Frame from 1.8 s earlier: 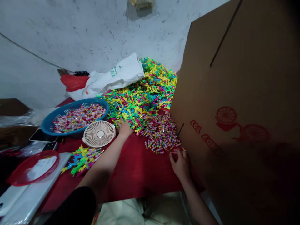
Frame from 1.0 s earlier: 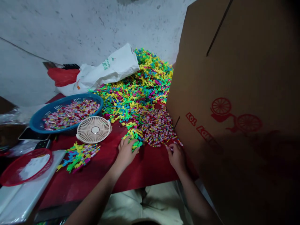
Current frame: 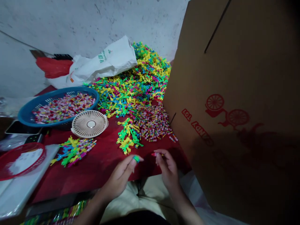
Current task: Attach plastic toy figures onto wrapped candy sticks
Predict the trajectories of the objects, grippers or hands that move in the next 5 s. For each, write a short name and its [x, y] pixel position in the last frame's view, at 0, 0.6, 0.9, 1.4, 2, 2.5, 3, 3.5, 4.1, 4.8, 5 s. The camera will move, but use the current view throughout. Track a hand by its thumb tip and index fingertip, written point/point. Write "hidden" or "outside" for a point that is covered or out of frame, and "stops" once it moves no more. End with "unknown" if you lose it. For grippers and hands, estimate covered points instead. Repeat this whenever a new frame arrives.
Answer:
green and blue toy figure: [136, 159] [141, 175] [140, 176] [136, 177] [107, 174] [79, 171] [79, 171] [79, 171] [79, 171] hidden hidden
pink wrapped candy stick: [157, 154] [156, 167] [156, 170] [154, 172] [122, 162] [97, 155] [97, 155] [97, 155] [97, 155] [97, 155] hidden
green toy figure: hidden hidden hidden hidden hidden hidden [122, 148] [140, 166] [135, 176] [101, 160] [94, 162]
pink wrapped candy stick: hidden hidden hidden hidden hidden [171, 142] [173, 144] [151, 163] [142, 176] [108, 151] [99, 153]
left hand: [134, 159]/[139, 163] [140, 177]/[142, 184] [140, 181]/[141, 188] [139, 186]/[142, 190] [71, 146]/[67, 148] [130, 149]/[128, 145] [126, 146]/[127, 148] [141, 167]/[144, 166] [140, 178]/[145, 177] [110, 162]/[107, 161] [97, 160]/[92, 157]
right hand: [160, 154]/[156, 152] [156, 167]/[152, 167] [155, 170]/[151, 172] [153, 173]/[149, 174] [170, 140]/[172, 138] [169, 140]/[169, 143] [169, 141]/[169, 143] [152, 160]/[148, 159] [151, 169]/[146, 172] [156, 144]/[154, 139] [154, 145]/[154, 139]

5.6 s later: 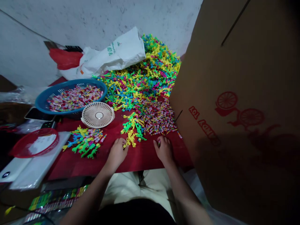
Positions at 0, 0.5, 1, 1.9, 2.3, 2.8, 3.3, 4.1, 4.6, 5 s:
yellow toy figure: [127, 144] [124, 152] [128, 162] [131, 163] [134, 160] [88, 142] hidden hidden hidden hidden
pink wrapped candy stick with green tip: [158, 142] [153, 149] [150, 160] [153, 162] [156, 158] [100, 137] hidden hidden hidden hidden
yellow toy figure: hidden hidden hidden hidden hidden hidden [132, 142] [142, 159] [144, 164] [103, 142]
pink wrapped candy stick: hidden hidden hidden hidden hidden hidden [160, 139] [157, 155] [156, 162] [112, 135]
left hand: [129, 146]/[127, 144] [133, 154]/[130, 151] [137, 164]/[132, 161] [143, 164]/[135, 165] [143, 165]/[140, 158] [97, 140]/[93, 139] [131, 146]/[131, 140] [145, 161]/[148, 164] [146, 168]/[148, 172] [102, 143]/[99, 147]
right hand: [156, 140]/[157, 142] [154, 148]/[150, 147] [150, 160]/[147, 160] [152, 164]/[149, 162] [153, 161]/[149, 160] [158, 138]/[157, 133] [158, 138]/[158, 139] [155, 156]/[152, 154] [154, 163]/[151, 165] [163, 140]/[161, 136]

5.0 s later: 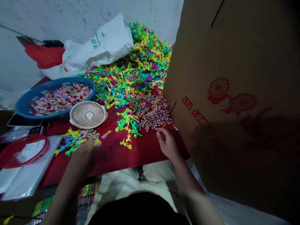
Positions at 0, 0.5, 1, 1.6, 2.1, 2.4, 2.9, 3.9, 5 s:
yellow toy figure: [126, 144] [127, 145] [131, 146] [135, 152] [136, 153] [135, 157] [128, 153] hidden hidden
pink wrapped candy stick: hidden [156, 129] [160, 133] [152, 148] [148, 152] [147, 156] [142, 149] hidden hidden
yellow toy figure: hidden hidden [125, 138] [125, 138] [125, 138] [125, 138] [125, 138] [123, 144] [137, 160]
pink wrapped candy stick with orange tip: hidden hidden hidden [156, 134] [156, 134] [156, 134] [156, 134] [157, 143] [150, 157]
left hand: [95, 144]/[93, 148] [123, 147]/[127, 142] [130, 150]/[132, 150] [135, 156]/[138, 153] [134, 157]/[138, 154] [133, 160]/[138, 157] [123, 155]/[125, 158] [125, 144]/[125, 144] [135, 161]/[141, 148]
right hand: [158, 134]/[155, 131] [155, 129]/[157, 129] [160, 132]/[158, 134] [153, 146]/[148, 147] [150, 149]/[148, 155] [149, 152]/[148, 158] [150, 146]/[148, 141] [156, 143]/[154, 141] [152, 157]/[147, 159]

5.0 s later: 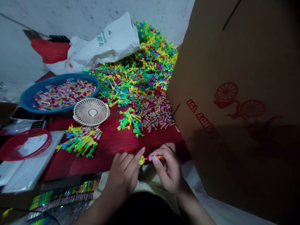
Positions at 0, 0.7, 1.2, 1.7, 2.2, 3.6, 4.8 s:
yellow toy figure: [141, 161] [130, 150] [91, 129] hidden hidden hidden hidden
pink wrapped candy stick with orange tip: [154, 157] [140, 147] [101, 126] stops
green toy figure: hidden hidden hidden hidden [133, 144] [139, 158] [140, 157]
pink wrapped candy stick: hidden hidden hidden [156, 134] [159, 133] [154, 154] [153, 154]
left hand: [138, 161]/[144, 148] [122, 151]/[127, 145] [110, 131]/[102, 126] [124, 130]/[126, 129] [124, 135]/[122, 135] [137, 158]/[143, 154] [134, 158]/[142, 151]
right hand: [155, 158]/[151, 160] [148, 148]/[146, 144] [155, 130]/[158, 127] [157, 137]/[158, 135] [158, 135]/[158, 136] [155, 155]/[151, 155] [155, 153]/[153, 154]

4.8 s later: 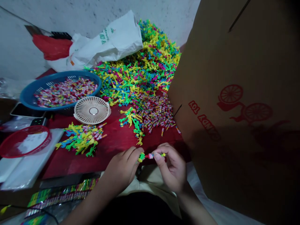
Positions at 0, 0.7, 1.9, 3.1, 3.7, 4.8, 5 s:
green toy figure: [141, 157] [143, 158] [80, 152] hidden hidden hidden hidden
pink wrapped candy stick: [155, 156] [154, 156] [96, 145] [102, 137] stops
green and yellow toy figure: hidden hidden [107, 153] [139, 150] [146, 162] [138, 164] [139, 163]
pink wrapped candy stick: hidden hidden [121, 143] [157, 147] [159, 156] [153, 159] [152, 158]
left hand: [134, 158]/[143, 151] [135, 161]/[142, 157] [93, 146]/[99, 147] [141, 150]/[143, 144] [146, 161]/[145, 175] [142, 164]/[144, 176] [142, 164]/[145, 174]
right hand: [157, 154]/[154, 155] [155, 155]/[153, 158] [117, 138]/[122, 144] [158, 149]/[156, 147] [161, 156]/[156, 157] [156, 159]/[149, 162] [155, 157]/[148, 161]

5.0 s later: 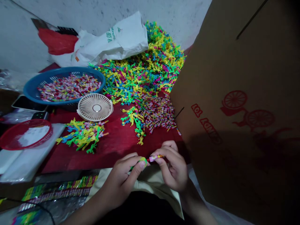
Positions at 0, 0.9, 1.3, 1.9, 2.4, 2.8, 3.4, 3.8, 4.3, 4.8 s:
green and yellow toy figure: [142, 162] [86, 130] hidden hidden hidden hidden hidden hidden hidden hidden
pink wrapped candy stick: [155, 157] [102, 124] hidden hidden hidden hidden hidden hidden hidden hidden
yellow toy figure: [141, 140] [141, 140] [142, 143] [145, 149] [148, 157] [147, 163] [134, 148] [93, 125] hidden hidden
pink wrapped candy stick: hidden hidden [154, 134] [154, 145] [164, 153] [158, 160] [145, 143] [103, 123] hidden hidden
green toy figure: hidden hidden hidden hidden [139, 133] [139, 133] [139, 133] [139, 133] [139, 137] [145, 149]
pink wrapped candy stick: hidden hidden hidden hidden hidden hidden hidden hidden [155, 136] [155, 146]
left hand: [145, 162]/[147, 173] [92, 132]/[88, 131] [144, 138]/[142, 135] unknown
right hand: [158, 157]/[151, 160] [155, 130]/[153, 128] [152, 133]/[153, 134] [156, 140]/[159, 142] [165, 152]/[166, 152] [163, 157]/[161, 161] [156, 144]/[154, 137] [146, 138]/[144, 131] [154, 138]/[153, 135] [157, 143]/[160, 139]

